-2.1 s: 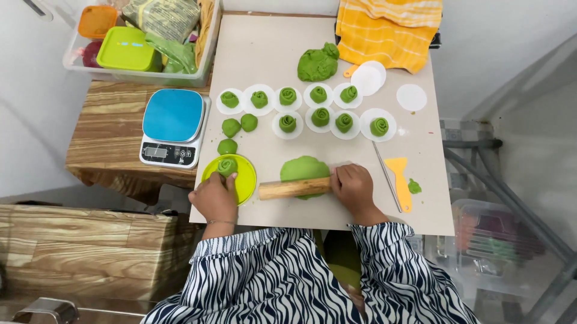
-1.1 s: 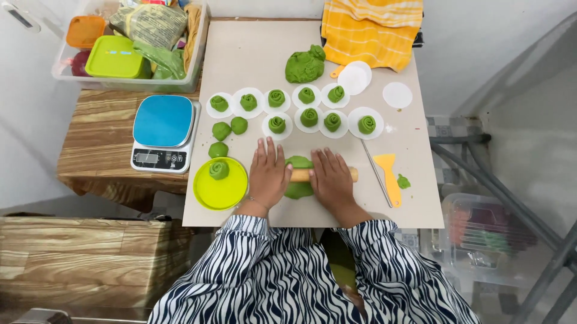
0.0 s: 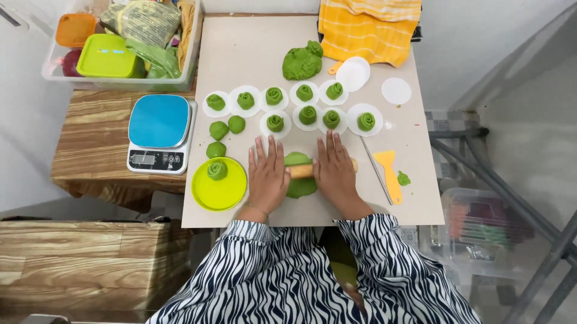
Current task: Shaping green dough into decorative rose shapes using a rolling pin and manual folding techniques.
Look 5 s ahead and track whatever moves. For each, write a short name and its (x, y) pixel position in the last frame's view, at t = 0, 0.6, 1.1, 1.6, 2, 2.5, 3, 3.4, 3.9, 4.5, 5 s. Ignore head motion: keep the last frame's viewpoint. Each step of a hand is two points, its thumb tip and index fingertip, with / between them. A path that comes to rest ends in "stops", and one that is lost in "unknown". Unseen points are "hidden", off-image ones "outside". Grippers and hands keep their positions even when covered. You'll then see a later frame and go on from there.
wooden rolling pin: (307, 170) (304, 163) (304, 183) (303, 174) (304, 186) (305, 188) (303, 175) (308, 192) (305, 178) (305, 171) (303, 168)
left hand: (289, 168)/(281, 144) (281, 134)/(269, 115) (282, 174)/(274, 147) (284, 155)/(283, 128) (289, 176)/(285, 153) (292, 177)/(286, 155) (289, 156)/(280, 132) (291, 188)/(281, 165) (289, 162)/(277, 140) (287, 151)/(277, 127) (284, 143)/(273, 121)
right hand: (315, 161)/(319, 139) (325, 130)/(327, 106) (322, 171)/(327, 146) (315, 149)/(328, 126) (320, 174)/(325, 154) (320, 179)/(326, 158) (317, 156)/(325, 136) (319, 190)/(324, 169) (317, 162)/(326, 142) (320, 152)/(327, 131) (315, 146)/(323, 122)

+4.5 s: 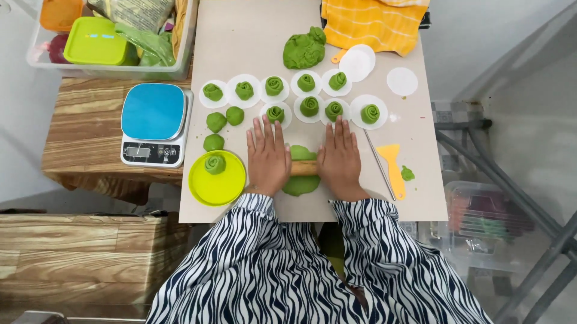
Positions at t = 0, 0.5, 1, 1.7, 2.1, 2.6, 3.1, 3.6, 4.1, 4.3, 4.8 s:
wooden rolling pin: (306, 167) (304, 164) (305, 162) (304, 171) (304, 154) (304, 146) (306, 175) (306, 180) (300, 178) stops
round lime-green plastic lid: (217, 177) (217, 177) (217, 177) (217, 177) (217, 177) (217, 177) (217, 177) (217, 177) (205, 199) (206, 197) (206, 180)
green dough rose: (215, 164) (215, 164) (215, 164) (215, 164) (215, 164) (215, 164) (215, 164) (215, 164) (213, 185) (213, 183) (213, 168)
left hand: (287, 146)/(278, 121) (285, 138)/(273, 114) (283, 137)/(274, 114) (286, 155)/(273, 132) (281, 127)/(266, 103) (277, 109)/(264, 85) (285, 169)/(272, 145) (288, 174)/(276, 152) (287, 201)/(254, 179) (282, 204)/(249, 188) (277, 191)/(242, 178)
right hand: (321, 147)/(329, 126) (317, 141)/(325, 115) (318, 139)/(324, 116) (317, 159)/(323, 136) (319, 128)/(325, 103) (319, 115)/(325, 86) (320, 169)/(328, 148) (320, 182)/(328, 161) stops

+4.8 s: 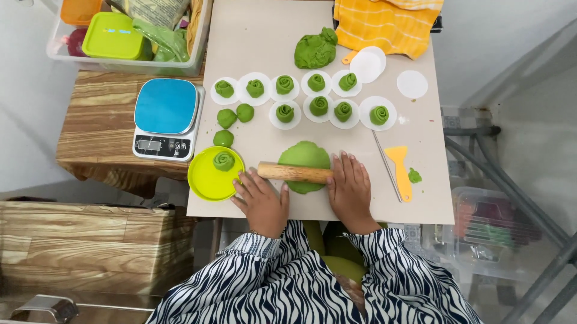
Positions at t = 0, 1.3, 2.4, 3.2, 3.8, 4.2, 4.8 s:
wooden rolling pin: (307, 175) (343, 144) stops
left hand: (284, 187)/(251, 173) (324, 200)/(313, 172) (315, 202)/(315, 187) (315, 201)/(316, 185) (315, 200)/(315, 185) (314, 201)/(315, 184) (302, 188)/(302, 180)
right hand: (327, 178)/(335, 157) (354, 159)/(365, 147) (397, 179)/(418, 177) (412, 183)/(418, 175) (411, 186)/(416, 187) (414, 188)/(419, 187) (390, 172)/(382, 169)

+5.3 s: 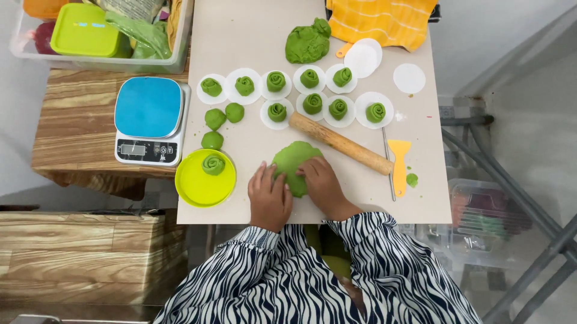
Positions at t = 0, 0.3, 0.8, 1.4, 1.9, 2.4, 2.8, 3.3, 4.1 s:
yellow-orange plastic dough scraper: (399, 165) (399, 165) (399, 165) (399, 165) (404, 165) (409, 152) (332, 160) (318, 160) (313, 154)
left hand: (284, 186)/(284, 176) (286, 187)/(284, 175) (299, 188)/(299, 170) (302, 190)/(299, 168) (305, 191)/(305, 169) (290, 188)/(280, 164) (296, 186)/(269, 163) stops
right hand: (300, 167)/(299, 170) (301, 165)/(300, 171) (322, 175)/(302, 168) (392, 191)/(409, 197) (393, 192)/(407, 197) (426, 165)/(432, 167) (343, 152)/(335, 154) (321, 151)/(313, 153) (312, 154)/(307, 154)

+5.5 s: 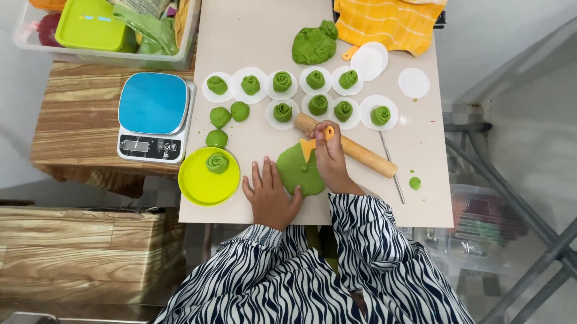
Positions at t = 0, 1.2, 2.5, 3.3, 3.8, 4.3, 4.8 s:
yellow-orange plastic dough scraper: (315, 142) (306, 138) (291, 163) (294, 154) (340, 177) (322, 181) (322, 184)
left hand: (298, 187)/(273, 163) (296, 187)/(274, 163) (299, 191)/(266, 160) (290, 194)/(260, 167) (297, 188)/(280, 161) stops
right hand: (322, 134)/(316, 130) (307, 139)/(304, 130) (290, 162)/(297, 162) (297, 154)/(303, 151) (337, 174)/(337, 168) (320, 176)/(319, 172) (320, 177)/(318, 175)

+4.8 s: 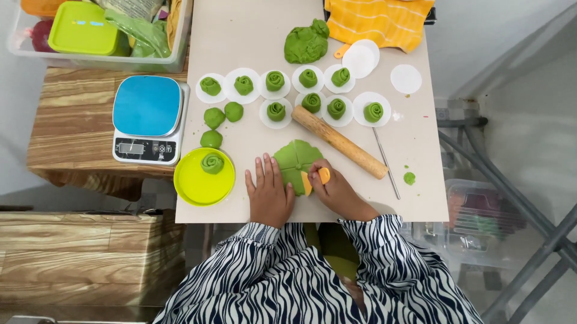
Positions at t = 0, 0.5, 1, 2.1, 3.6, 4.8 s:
yellow-orange plastic dough scraper: (315, 180) (386, 167) (390, 158) (400, 162) stops
left hand: (289, 184)/(274, 159) (286, 184)/(273, 159) (282, 182)/(272, 158) (311, 196)/(305, 175) (289, 178)/(294, 167) (289, 169)/(288, 153)
right hand: (313, 174)/(311, 172) (399, 171)/(390, 164) (383, 168)/(384, 166) (307, 182)/(308, 176) (312, 166)/(303, 156) (300, 173)/(301, 158)

